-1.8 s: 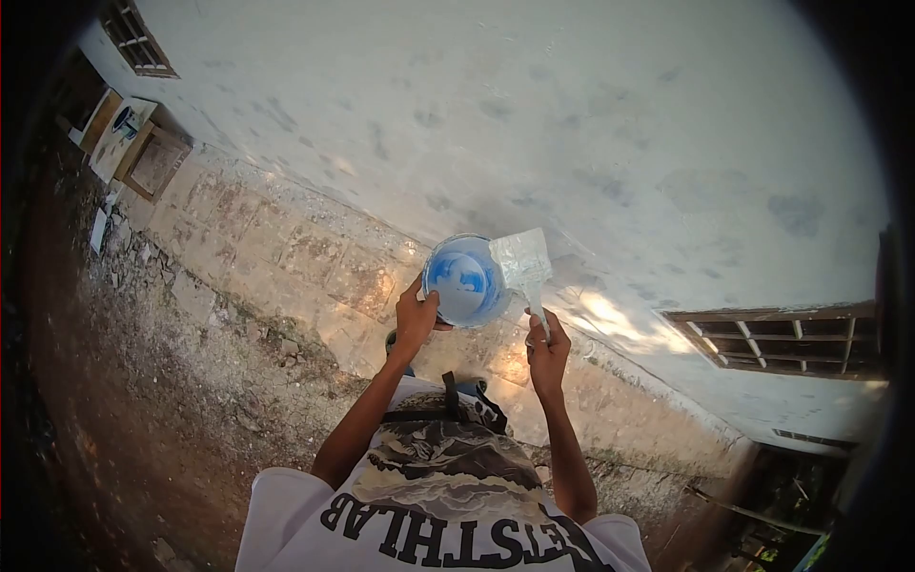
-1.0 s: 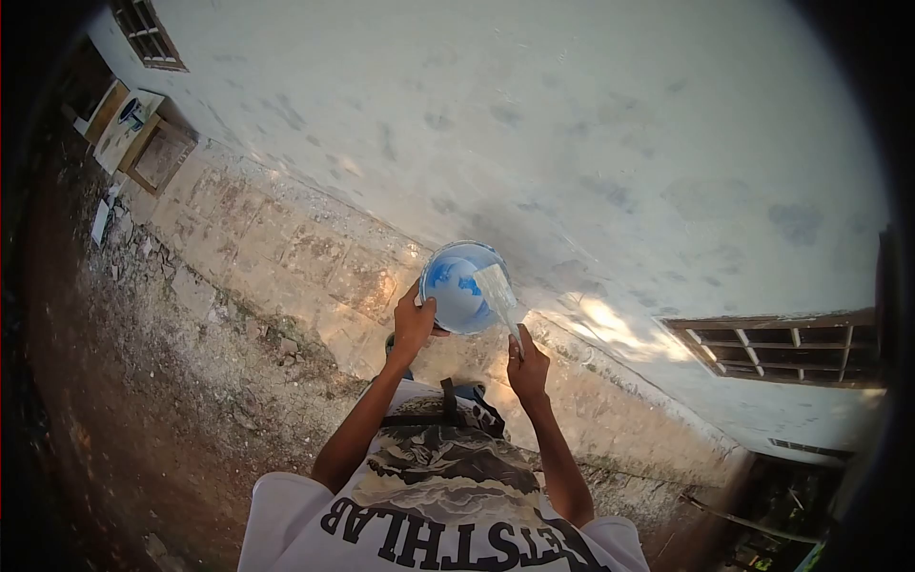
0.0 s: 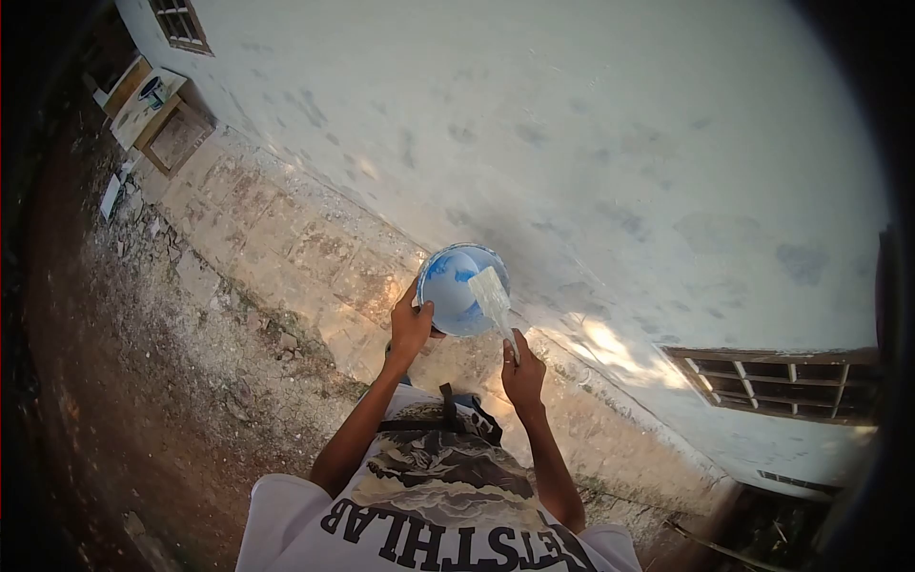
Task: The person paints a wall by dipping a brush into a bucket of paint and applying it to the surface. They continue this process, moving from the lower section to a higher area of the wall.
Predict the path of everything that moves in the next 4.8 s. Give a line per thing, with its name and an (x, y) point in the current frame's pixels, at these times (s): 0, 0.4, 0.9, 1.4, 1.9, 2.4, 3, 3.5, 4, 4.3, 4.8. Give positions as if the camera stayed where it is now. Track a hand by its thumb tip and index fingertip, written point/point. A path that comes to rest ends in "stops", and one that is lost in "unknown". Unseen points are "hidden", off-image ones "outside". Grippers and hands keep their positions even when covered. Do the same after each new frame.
wide white paintbrush: (493, 302) (467, 291) (459, 294) (467, 289) (465, 291) (465, 291) (481, 290) (459, 288) (457, 285) (448, 282) (452, 289)
left hand: (428, 307)/(421, 279) (426, 303)/(417, 271) (427, 306)/(419, 274) (431, 307)/(422, 273) (430, 309)/(421, 274) (430, 307)/(420, 274) (427, 304)/(417, 274) (426, 309)/(419, 276) (413, 306)/(404, 272) (417, 309)/(410, 278) (415, 317)/(408, 287)
right hand: (507, 344)/(514, 329) (483, 313)/(489, 302) (474, 313)/(479, 302) (479, 311)/(486, 300) (473, 312)/(481, 302) (477, 309)/(484, 296) (482, 306)/(491, 301) (458, 304)/(458, 288) (481, 312)/(478, 311) (465, 311)/(463, 309) (471, 322)/(466, 318)

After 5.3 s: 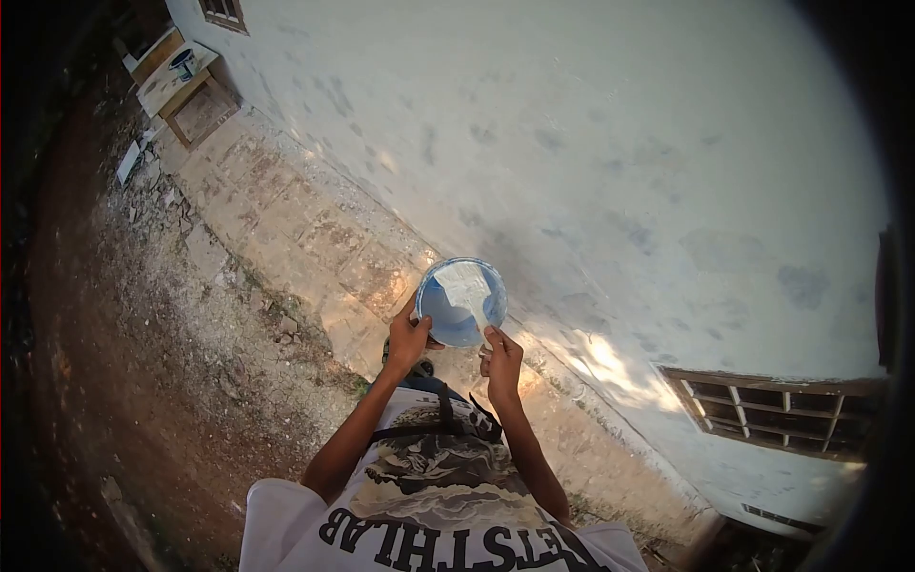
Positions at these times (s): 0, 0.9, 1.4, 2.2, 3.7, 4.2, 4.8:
small blue paint bucket: (462, 303) (448, 259) (417, 218) (449, 196) (370, 160) (369, 165) (370, 158)
wide white paintbrush: (469, 293) (449, 251) (417, 203) (447, 189) (374, 170) (433, 199) (479, 173)
left hand: (426, 318)/(418, 289) (411, 273)/(408, 242) (379, 226)/(381, 201) (410, 202)/(413, 182) (337, 152)/(352, 150) (337, 158)/(352, 156) (343, 151)/(352, 151)
right hand: (488, 329)/(484, 325) (463, 287)/(462, 286) (423, 235)/(423, 239) (454, 218)/(452, 220) (353, 197)/(354, 201) (410, 220)/(406, 216) (465, 168)/(459, 172)

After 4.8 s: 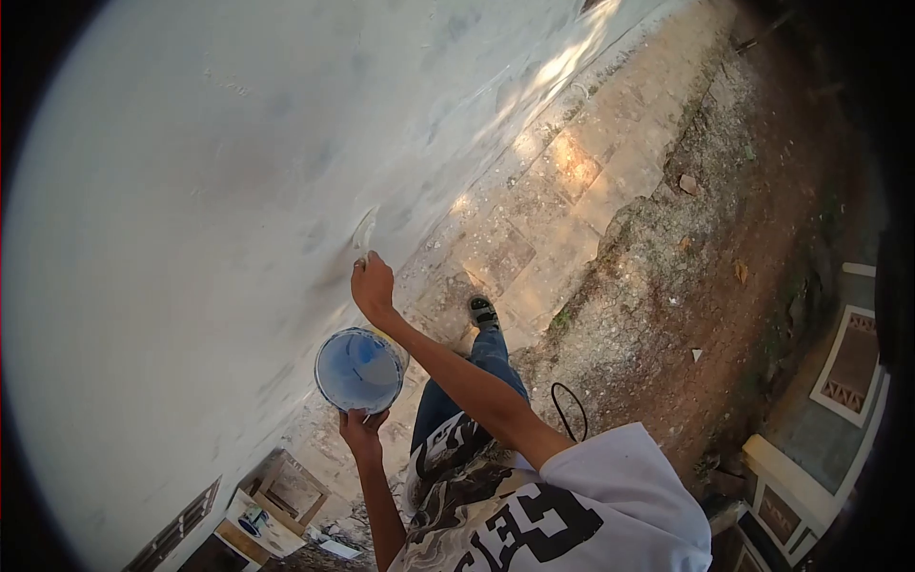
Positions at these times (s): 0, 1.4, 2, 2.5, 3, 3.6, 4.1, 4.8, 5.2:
small blue paint bucket: (359, 372) (322, 390) (324, 390) (324, 391) (325, 389) (332, 383) (332, 390) (327, 387) (330, 377)
wide white paintbrush: (365, 239) (369, 284) (348, 285) (338, 298) (339, 300) (375, 351) (373, 281) (321, 283) (345, 367)
left hand: (359, 407)/(353, 392) (310, 423)/(310, 403) (310, 422)/(309, 401) (311, 422)/(309, 401) (312, 420)/(310, 400) (315, 410)/(314, 391) (316, 417)/(314, 397) (312, 412)/(312, 394) (312, 403)/(311, 384)
right hand: (360, 260)/(364, 264) (369, 297)/(374, 299) (349, 304)/(357, 297) (344, 319)/(354, 311) (347, 325)/(356, 315) (400, 382)/(407, 369) (372, 302)/(382, 300) (306, 308)/(311, 309) (363, 393)/(370, 383)

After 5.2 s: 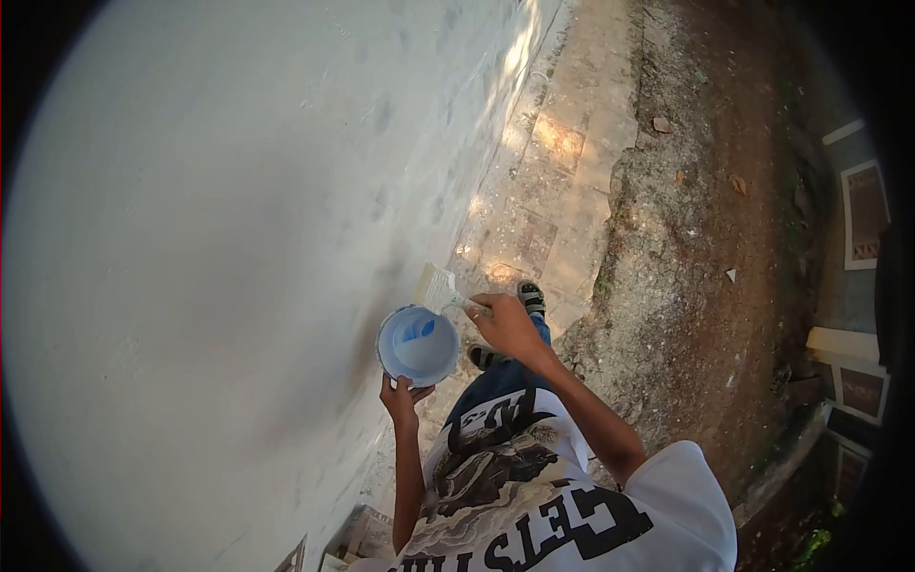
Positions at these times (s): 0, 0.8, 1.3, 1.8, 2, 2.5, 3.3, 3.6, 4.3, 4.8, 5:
small blue paint bucket: (419, 346) (448, 320) (455, 288) (434, 320) (430, 325) (438, 320) (439, 310) (442, 305) (450, 295) (452, 295) (452, 302)
wide white paintbrush: (445, 293) (434, 311) (463, 278) (462, 197) (459, 190) (443, 179) (464, 166) (448, 148) (475, 158) (483, 169) (463, 190)
left hand: (407, 378)/(399, 363) (423, 352)/(406, 323) (435, 321)/(431, 305) (427, 352)/(418, 341) (426, 358)/(416, 347) (436, 353)/(424, 342) (440, 344)/(427, 334) (443, 341)/(430, 330) (451, 327)/(437, 318) stops
right hand: (471, 312)/(473, 305) (432, 335)/(440, 331) (504, 292)/(495, 292) (478, 210)/(475, 213) (474, 200)/(472, 204) (452, 182)/(456, 185) (473, 162)/(482, 172) (460, 146)/(468, 158) (483, 155)/(492, 168) (490, 176)/(494, 185) (467, 191)/(474, 197)

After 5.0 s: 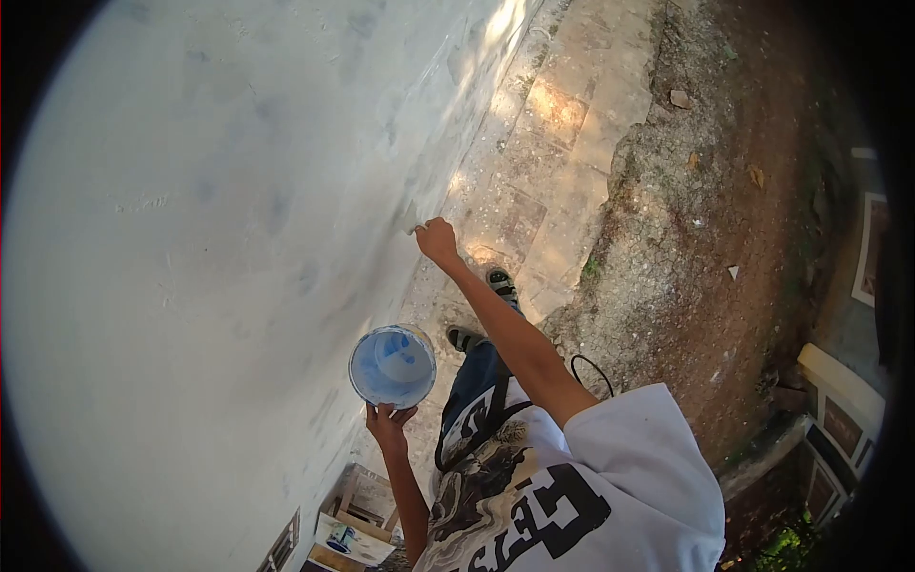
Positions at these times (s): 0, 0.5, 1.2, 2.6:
small blue paint bucket: (392, 368) (390, 369) (388, 364) (435, 326)
wide white paintbrush: (413, 225) (406, 227) (429, 277) (426, 334)
left hand: (387, 402)/(379, 387) (389, 408)/(380, 391) (383, 399)/(375, 383) (415, 366)/(395, 338)
right hand: (416, 227)/(426, 231) (402, 232)/(412, 241) (461, 289)/(464, 289) (443, 348)/(444, 332)

